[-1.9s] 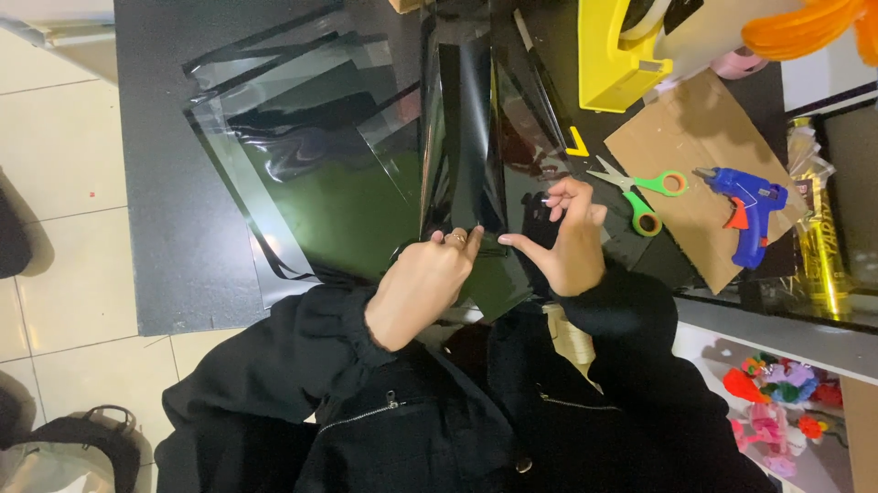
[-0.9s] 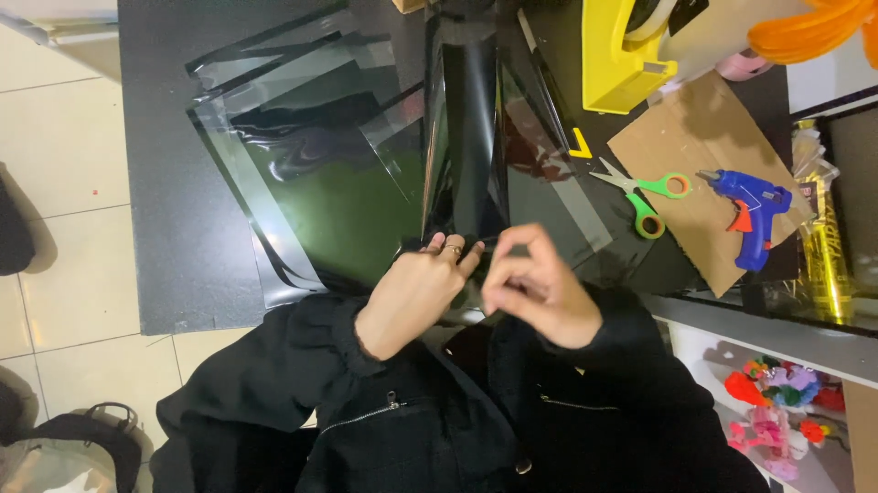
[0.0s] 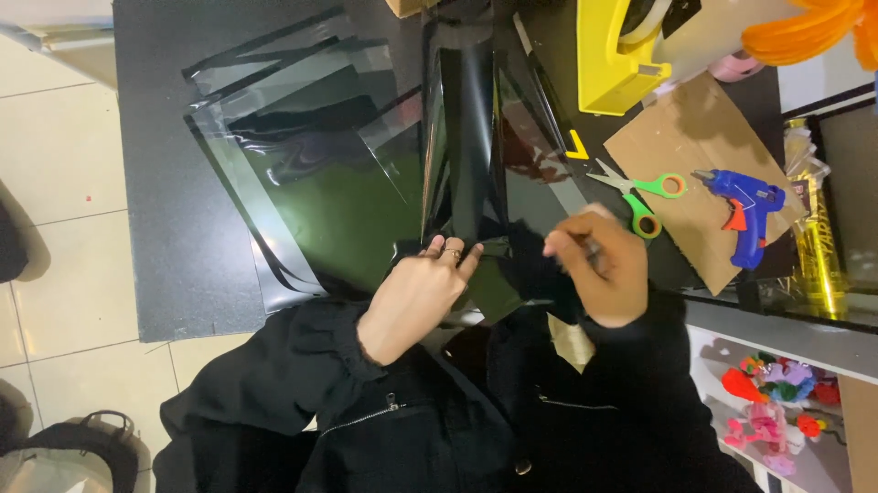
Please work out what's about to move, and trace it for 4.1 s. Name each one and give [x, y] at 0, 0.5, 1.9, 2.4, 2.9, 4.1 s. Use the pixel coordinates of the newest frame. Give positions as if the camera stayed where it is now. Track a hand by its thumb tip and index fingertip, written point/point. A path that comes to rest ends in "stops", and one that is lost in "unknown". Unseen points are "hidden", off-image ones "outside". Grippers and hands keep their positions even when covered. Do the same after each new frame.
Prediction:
left hand: [446, 269]/[476, 250] [451, 270]/[478, 249] [437, 266]/[462, 238] [436, 267]/[456, 243] [444, 260]/[470, 247] [448, 255]/[472, 250]
right hand: [551, 233]/[547, 249] [519, 278]/[505, 258] [523, 251]/[488, 247] [529, 254]/[487, 247] [530, 233]/[489, 243] [546, 265]/[497, 252]

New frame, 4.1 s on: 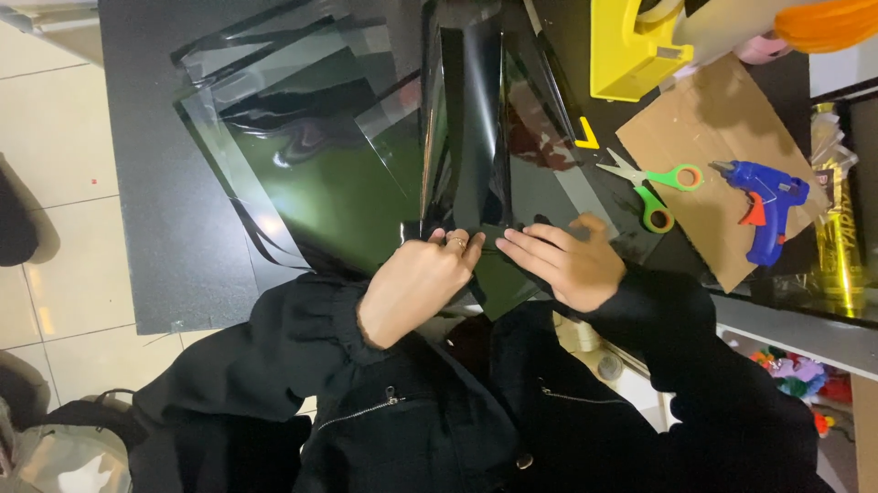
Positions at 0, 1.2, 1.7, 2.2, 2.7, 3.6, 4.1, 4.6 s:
left hand: [449, 249]/[475, 244] [451, 252]/[467, 250] [451, 253]/[467, 249] [448, 255]/[456, 261] [452, 256]/[458, 256] [446, 247]/[469, 245] [449, 247]/[458, 250] [453, 244]/[455, 252]
right hand: [552, 259]/[501, 245] [531, 240]/[499, 239] [526, 243]/[508, 232] [470, 268]/[466, 265] [472, 280]/[471, 282] [505, 310]/[495, 260] [476, 320]/[468, 289] [484, 323]/[476, 265]

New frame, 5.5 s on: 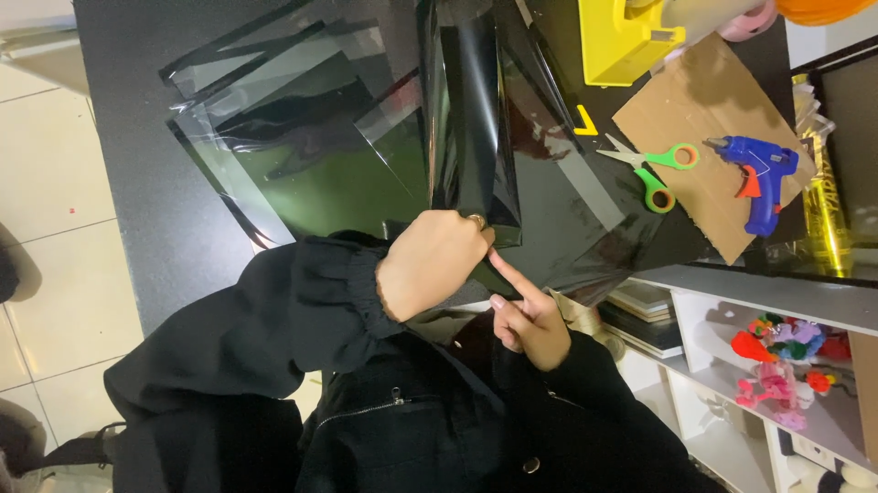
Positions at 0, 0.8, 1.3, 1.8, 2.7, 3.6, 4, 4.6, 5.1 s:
left hand: [466, 241]/[466, 248] [460, 244]/[473, 242] [461, 242]/[471, 243] [466, 246]/[469, 250] [465, 239]/[470, 248] [460, 238]/[468, 245] [458, 239]/[467, 246] [451, 254]/[470, 246] [434, 249]/[460, 246]
right hand: [495, 299]/[492, 252] [500, 297]/[499, 249] [496, 309]/[473, 285] [489, 295]/[472, 267] [508, 287]/[496, 250] [508, 287]/[497, 251] [527, 332]/[521, 324] [523, 251]/[527, 209] [518, 227]/[502, 197]

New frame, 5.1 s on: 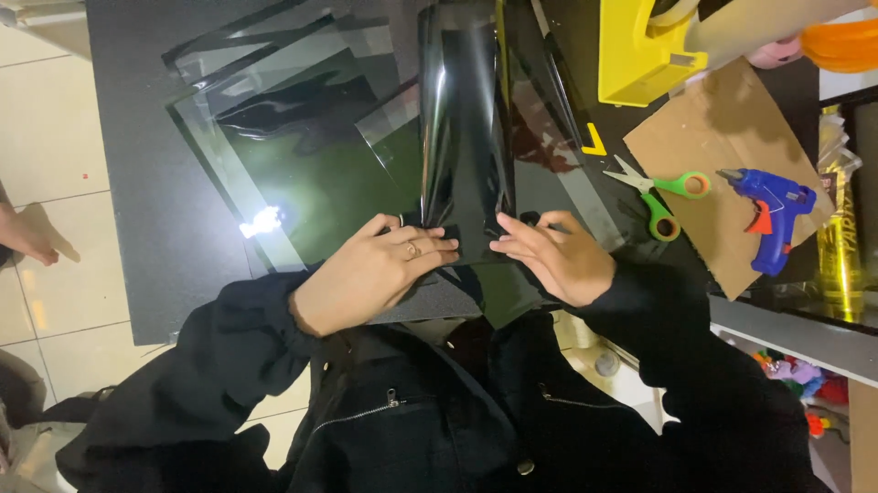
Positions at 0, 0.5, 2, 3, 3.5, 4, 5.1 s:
left hand: [421, 263]/[449, 261] [437, 256]/[447, 256] [416, 259]/[456, 243] [430, 250]/[450, 249] [408, 253]/[449, 233] [415, 258]/[446, 254] [414, 257]/[450, 253]
right hand: [513, 244]/[498, 213] [509, 250]/[501, 205] [506, 251]/[500, 205] [510, 246]/[486, 228] [520, 252]/[493, 210] stops

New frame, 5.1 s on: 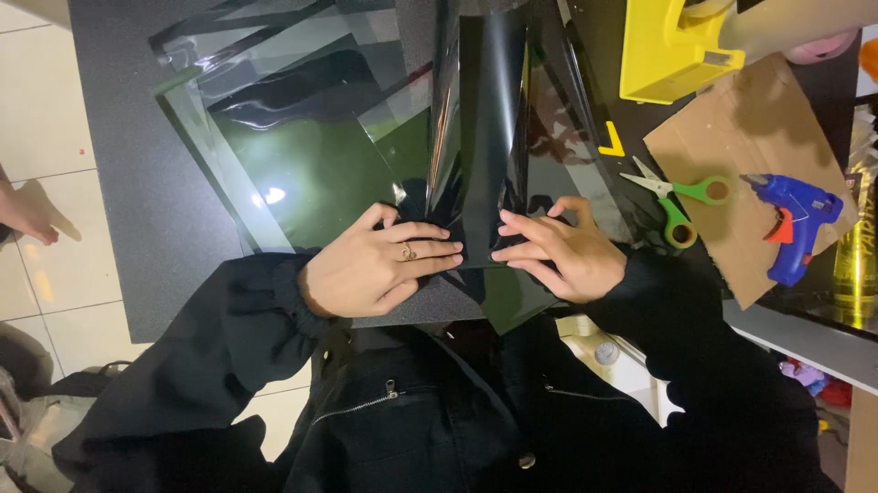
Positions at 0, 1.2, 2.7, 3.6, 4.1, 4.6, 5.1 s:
folded dark translucent wrapping sheet: [479, 131] [481, 133] [482, 113] stops
left hand: [417, 266]/[455, 262] [465, 244]/[450, 250] [479, 265]/[474, 232] [483, 254]/[475, 231] [480, 250]/[470, 233] [477, 243]/[468, 230] [477, 234]/[469, 229]
right hand: [513, 257]/[500, 213] [522, 258]/[505, 225] [503, 299]/[490, 260] [492, 297]/[473, 261] [505, 306]/[495, 266] [508, 304]/[497, 267] [508, 307]/[502, 265]

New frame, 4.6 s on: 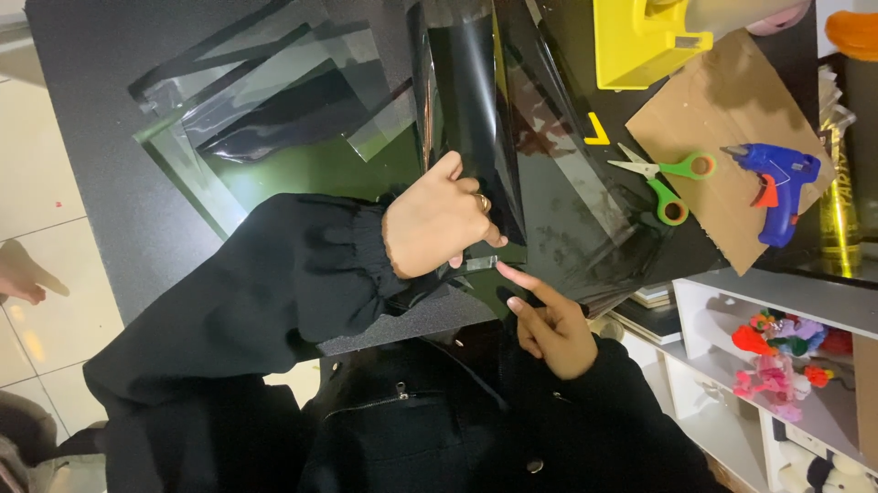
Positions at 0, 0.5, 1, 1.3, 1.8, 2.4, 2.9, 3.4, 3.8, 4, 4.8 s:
left hand: [479, 248]/[469, 237] [477, 239]/[470, 236] [476, 231]/[471, 233] [476, 229]/[472, 234] [476, 224]/[476, 235] [467, 238]/[481, 245] [470, 217]/[475, 244] [478, 213]/[479, 240] [483, 208]/[482, 237] [484, 208]/[479, 237] [490, 223]/[474, 237]
right hand: [517, 304]/[502, 269] [518, 307]/[507, 267] [512, 311]/[504, 268] [510, 310]/[503, 269] [507, 295]/[507, 264] [501, 302]/[505, 271] [505, 305]/[510, 266] [499, 299]/[511, 264] [501, 298]/[538, 252] [501, 303]/[523, 265] [488, 295]/[499, 272]

